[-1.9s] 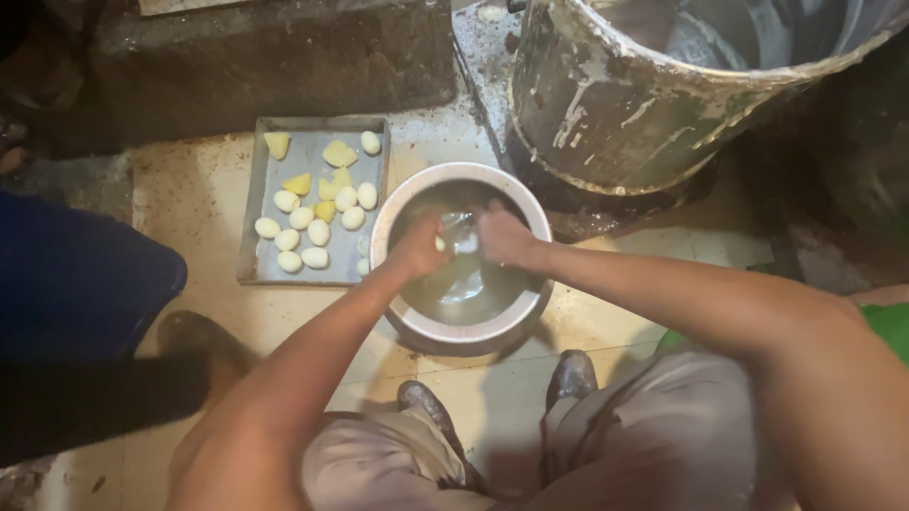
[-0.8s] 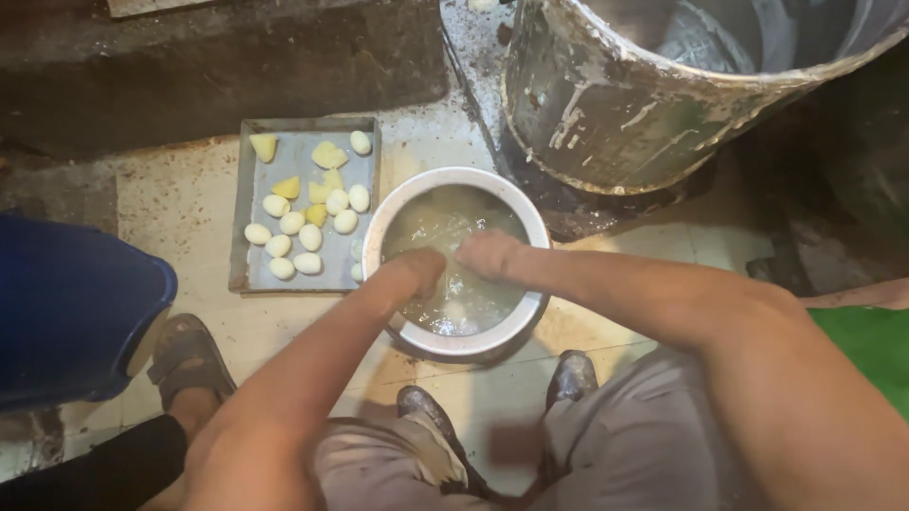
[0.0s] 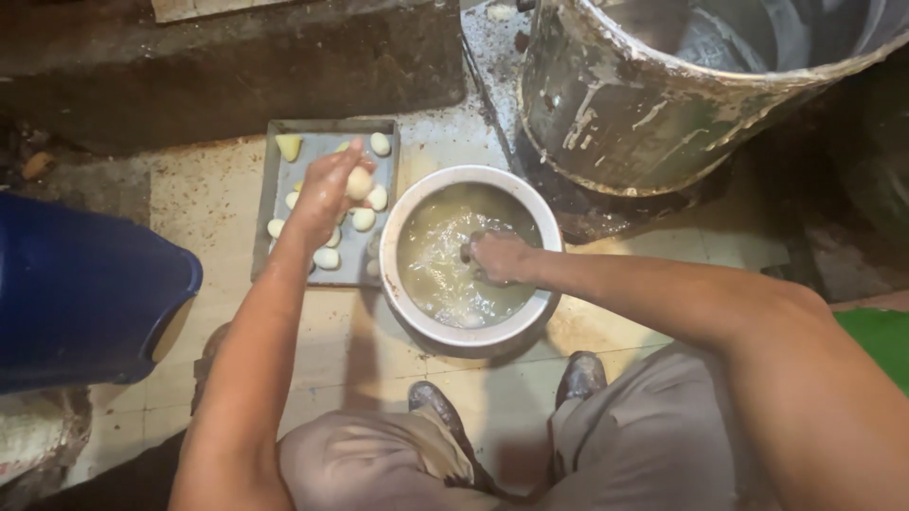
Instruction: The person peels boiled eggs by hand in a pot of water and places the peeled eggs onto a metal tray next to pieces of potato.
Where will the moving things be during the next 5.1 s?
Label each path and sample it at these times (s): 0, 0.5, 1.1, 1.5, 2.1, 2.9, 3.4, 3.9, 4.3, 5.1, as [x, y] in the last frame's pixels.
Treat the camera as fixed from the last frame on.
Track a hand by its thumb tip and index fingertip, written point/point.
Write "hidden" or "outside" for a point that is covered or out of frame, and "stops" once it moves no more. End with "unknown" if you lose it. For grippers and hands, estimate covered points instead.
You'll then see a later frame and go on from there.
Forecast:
white boiled egg: [359, 182] [337, 242] stops
left hand: [355, 146]/[369, 168] [313, 137]/[293, 128] [316, 172]/[307, 188] [334, 103]/[376, 160] [417, 132]/[402, 161] [373, 164]/[362, 146] outside [337, 50]/[320, 16] [377, 187]/[365, 163] [370, 188]/[361, 164]
right hand: [475, 279]/[467, 260] [467, 275]/[450, 241] [460, 280]/[465, 247] [469, 295]/[466, 271] [476, 275]/[474, 257] [458, 251]/[485, 246] [513, 295]/[515, 287] [522, 293]/[511, 280] [528, 292]/[512, 285] [517, 328]/[510, 322]

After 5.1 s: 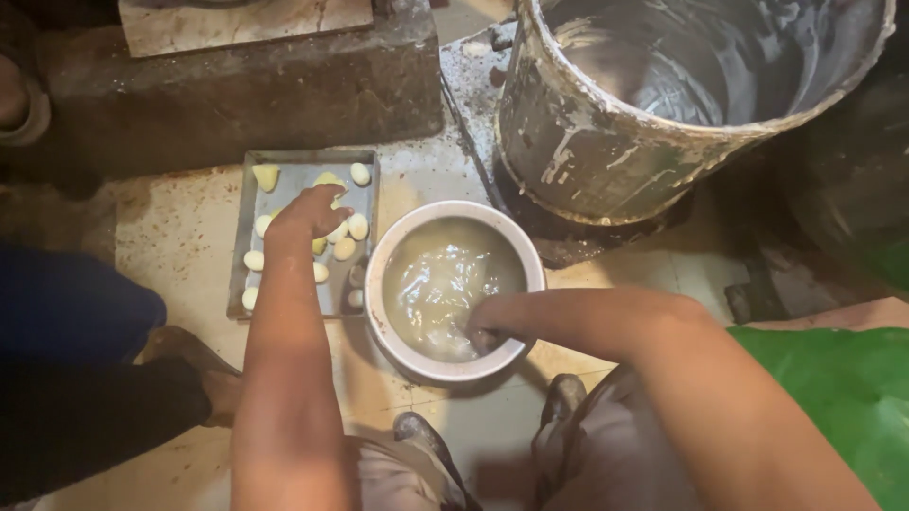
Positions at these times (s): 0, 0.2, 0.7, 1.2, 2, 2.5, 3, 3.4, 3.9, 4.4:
white boiled egg: hidden hidden [479, 296] [459, 337] [478, 328] [451, 254] [439, 227] [435, 222] [437, 220] [442, 239]
left hand: [349, 213]/[339, 188] [351, 213]/[342, 188] [375, 178]/[372, 149] [443, 258]/[451, 251] [421, 273]/[432, 266] [444, 260]/[449, 253] [432, 212]/[450, 212] [421, 210]/[438, 207] [429, 209]/[438, 206] [443, 227]/[438, 224]
right hand: [494, 348]/[487, 341] [487, 353]/[485, 349] [460, 304]/[448, 307] [460, 334]/[446, 331] [466, 325]/[451, 325] [454, 265]/[444, 248] [448, 224]/[441, 217] [449, 229]/[444, 212] [450, 229]/[442, 208] [465, 235]/[451, 218]

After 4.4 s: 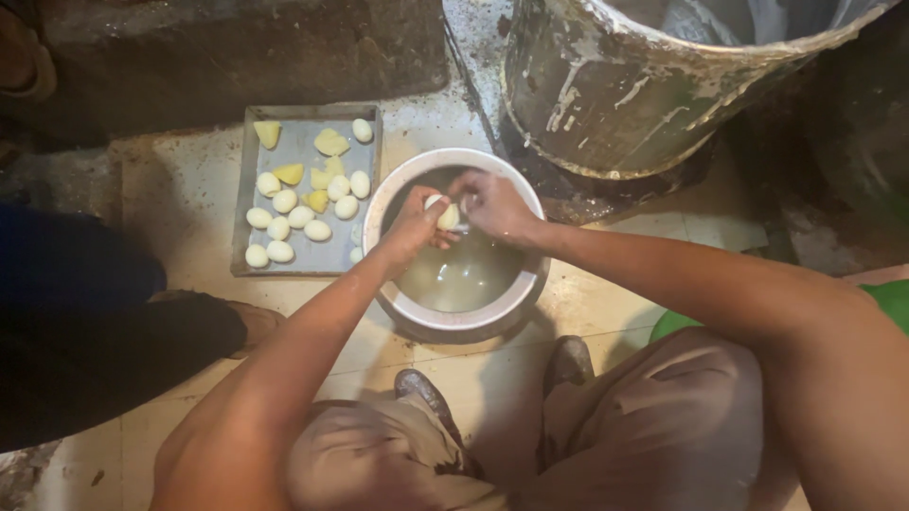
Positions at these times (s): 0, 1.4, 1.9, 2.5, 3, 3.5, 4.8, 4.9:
white boiled egg: [445, 213] hidden hidden [319, 240] stops
left hand: [446, 201]/[441, 199] [436, 253]/[443, 245] [362, 173]/[348, 185] [453, 218]/[452, 206] [435, 265]/[422, 221] [436, 288]/[433, 264] [448, 334]/[444, 326] [447, 334]/[447, 328]
right hand: [467, 208]/[453, 191] [467, 264]/[469, 261] [465, 285]/[457, 277] [477, 293]/[464, 265] [473, 287]/[467, 262] [461, 286]/[460, 274] [470, 288]/[479, 288] [471, 285]/[480, 287]

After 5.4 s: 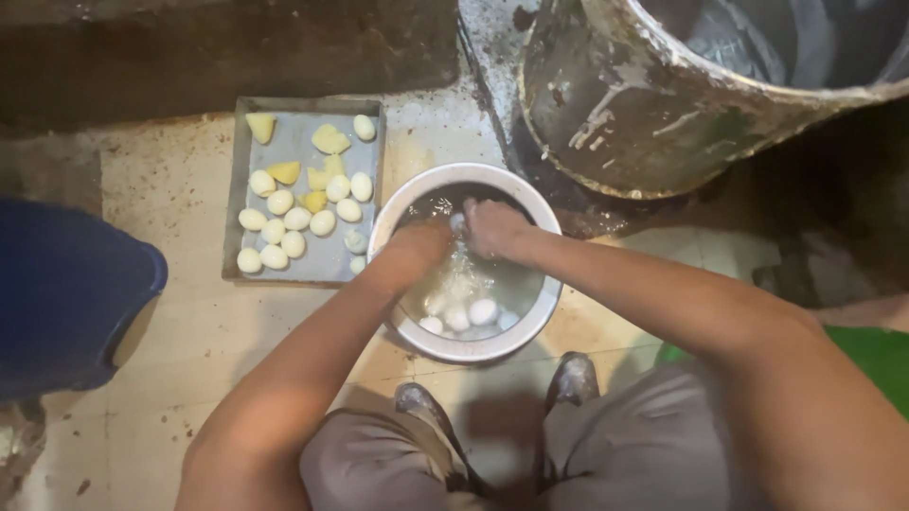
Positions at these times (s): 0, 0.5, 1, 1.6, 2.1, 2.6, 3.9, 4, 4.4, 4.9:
white boiled egg: hidden hidden [484, 321] [461, 283] [458, 263] [445, 229] [440, 222] [440, 221] [435, 217] [443, 210]
left hand: [438, 246]/[445, 236] [431, 280]/[424, 274] [423, 244]/[427, 240] [422, 234]/[427, 228] [430, 231]/[428, 207] [435, 210]/[441, 211] [430, 201]/[444, 197] [430, 200]/[446, 198] [437, 204]/[439, 199] [430, 201]/[435, 190]
right hand: [466, 232]/[475, 214] [474, 310]/[474, 299] [483, 327]/[472, 328] [464, 289]/[460, 287] [460, 264]/[460, 261] [451, 222]/[443, 211] [450, 216]/[446, 202] [451, 213]/[447, 202] [461, 208]/[450, 192] [450, 218]/[442, 196]

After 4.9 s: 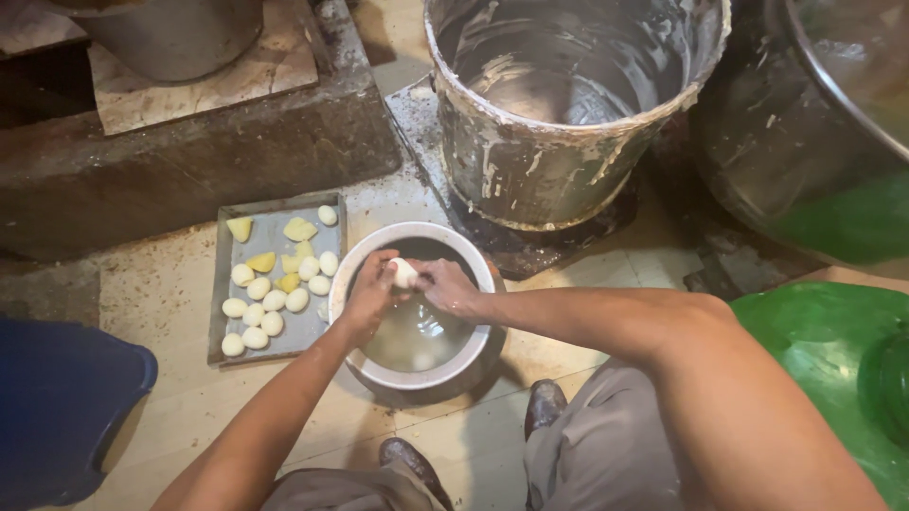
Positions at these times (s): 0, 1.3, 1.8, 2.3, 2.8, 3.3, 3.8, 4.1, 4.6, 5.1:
white boiled egg: [403, 273] [400, 277] [395, 281] [397, 274] [395, 273] [392, 271] [389, 270] [301, 273] [297, 290] [293, 315]
left hand: [390, 267]/[395, 258] [404, 282]/[410, 258] [388, 270]/[396, 263] [386, 270]/[393, 267] [395, 336]/[402, 329] [408, 337]/[418, 334] [413, 275]/[413, 278] [322, 276]/[320, 272] [360, 253]/[361, 242] [412, 283]/[410, 267]
right hand: [410, 278]/[401, 262] [406, 268]/[405, 257] [424, 268]/[423, 264] [408, 271]/[403, 259] [451, 330]/[439, 306] [452, 333]/[442, 323] [451, 354]/[440, 350] [454, 355]/[443, 352] [447, 364]/[440, 357] [446, 359]/[434, 366]

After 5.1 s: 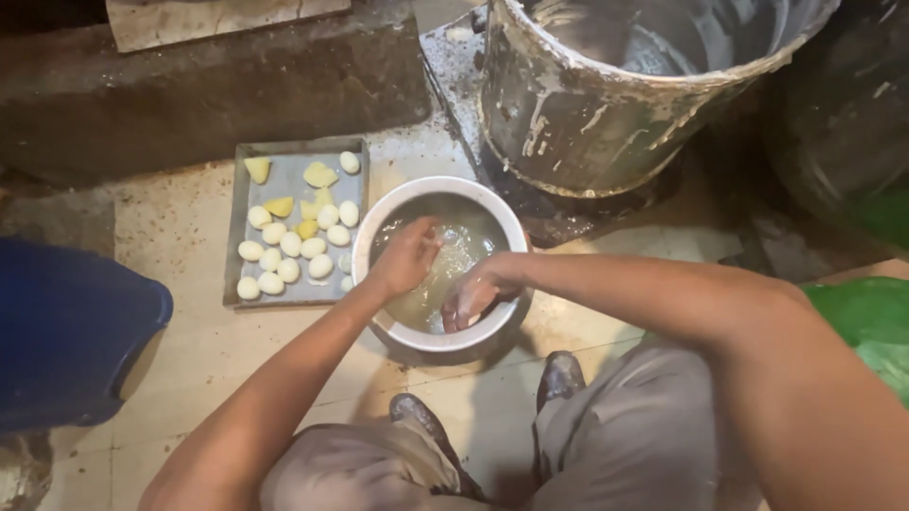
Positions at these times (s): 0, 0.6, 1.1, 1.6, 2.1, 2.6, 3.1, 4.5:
white boiled egg: [470, 318] [427, 233] [426, 234] [424, 234] [409, 243] [419, 242] [431, 241] [337, 174]
left hand: [439, 243]/[437, 226] [414, 217]/[434, 222] [412, 220]/[425, 224] [410, 220]/[418, 224] [421, 247]/[422, 245] [422, 297]/[424, 291] [461, 254]/[435, 265] [426, 246]/[439, 235]
right hand: [469, 324]/[454, 329] [430, 224]/[420, 211] [429, 247]/[423, 215] [421, 252]/[422, 213] [460, 265]/[452, 222] [464, 297]/[459, 282] [458, 337]/[441, 329] [446, 310]/[442, 316]

